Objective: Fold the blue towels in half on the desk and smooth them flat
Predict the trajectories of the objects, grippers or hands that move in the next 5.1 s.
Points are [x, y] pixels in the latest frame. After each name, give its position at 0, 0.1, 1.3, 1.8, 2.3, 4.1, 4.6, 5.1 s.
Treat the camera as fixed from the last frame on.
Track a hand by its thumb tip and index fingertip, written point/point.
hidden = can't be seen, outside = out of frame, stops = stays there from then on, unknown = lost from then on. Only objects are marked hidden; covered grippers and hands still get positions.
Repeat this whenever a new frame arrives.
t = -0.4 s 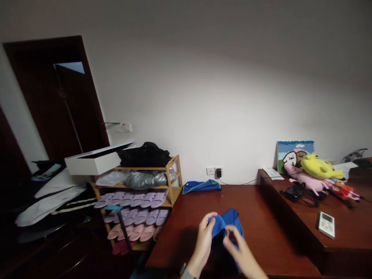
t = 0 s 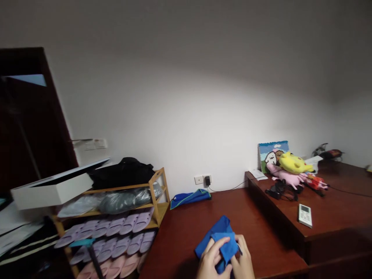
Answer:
blue towel with white tag: [220, 239] [219, 236] [203, 275] outside [227, 229] [222, 251] stops
left hand: [232, 267]/[229, 241] [224, 261]/[229, 239] [141, 221]/[142, 218] [110, 244]/[108, 248] [155, 206]/[154, 208] unknown
right hand: [230, 247]/[229, 243] [232, 245]/[231, 243] [260, 260]/[257, 252] unknown

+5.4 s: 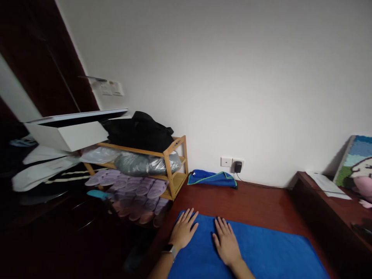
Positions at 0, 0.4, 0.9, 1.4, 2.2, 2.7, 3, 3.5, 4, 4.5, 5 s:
left hand: [198, 223]/[199, 211] [199, 221]/[200, 208] [198, 220]/[198, 208] [195, 221]/[196, 209] [195, 219]/[196, 207] [184, 247]/[187, 231] [185, 250]/[187, 233] stops
right hand: [214, 233]/[215, 219] [280, 240]/[284, 229] [296, 245]/[300, 234] [255, 232]/[257, 220] [304, 250]/[308, 239] [304, 252]/[307, 241] [306, 254]/[308, 242] outside/[239, 257] outside outside [280, 277]/[279, 256]

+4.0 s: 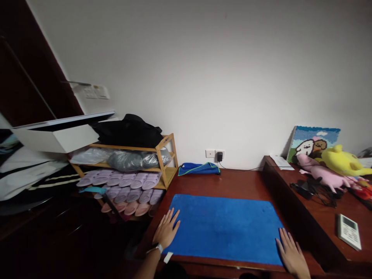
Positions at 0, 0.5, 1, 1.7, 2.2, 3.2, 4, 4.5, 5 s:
left hand: [179, 221]/[179, 210] [178, 221]/[179, 210] [178, 222]/[179, 211] [178, 221]/[179, 210] [179, 220]/[179, 210] [184, 204]/[183, 196] unknown
right hand: [278, 243]/[280, 230] [277, 245]/[277, 231] [245, 225]/[246, 215] [253, 209]/[256, 201] [260, 208]/[264, 201] [260, 209]/[263, 202] [249, 209]/[252, 202] [260, 209]/[263, 202] [225, 199]/[223, 198]

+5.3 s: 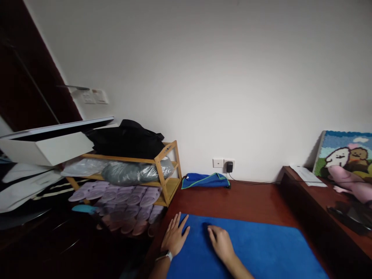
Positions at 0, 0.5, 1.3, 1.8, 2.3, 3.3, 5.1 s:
right hand: [208, 229]/[205, 226] [251, 231]/[253, 219] [290, 239]/[291, 228] [213, 234]/[215, 220] [292, 240]/[296, 229] [220, 243]/[221, 227] [270, 278]/[269, 256]

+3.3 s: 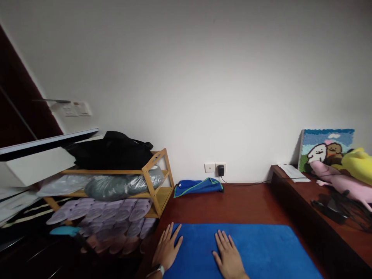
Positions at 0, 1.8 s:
right hand: [213, 251]/[215, 234] outside/[263, 258]

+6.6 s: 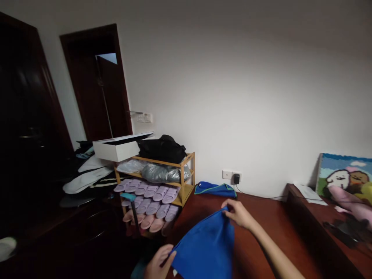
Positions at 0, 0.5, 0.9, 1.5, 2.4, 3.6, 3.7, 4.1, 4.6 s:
blue towel with white tag: [208, 248] [245, 278] outside outside outside [257, 267] [250, 255] [238, 249] [235, 255]
left hand: [176, 249]/[174, 244] [203, 226]/[198, 221] [213, 232]/[208, 228] [215, 249]/[207, 240] [220, 248]/[210, 239] [219, 232]/[213, 229] [219, 217]/[215, 215] [227, 246]/[229, 237] [221, 265]/[221, 250]
right hand: [225, 212]/[221, 210] [283, 221]/[277, 216] [296, 242]/[287, 235] [309, 273]/[301, 270] outside [308, 250]/[305, 251] [284, 225]/[281, 226] [249, 257]/[250, 248] [252, 254]/[250, 239]

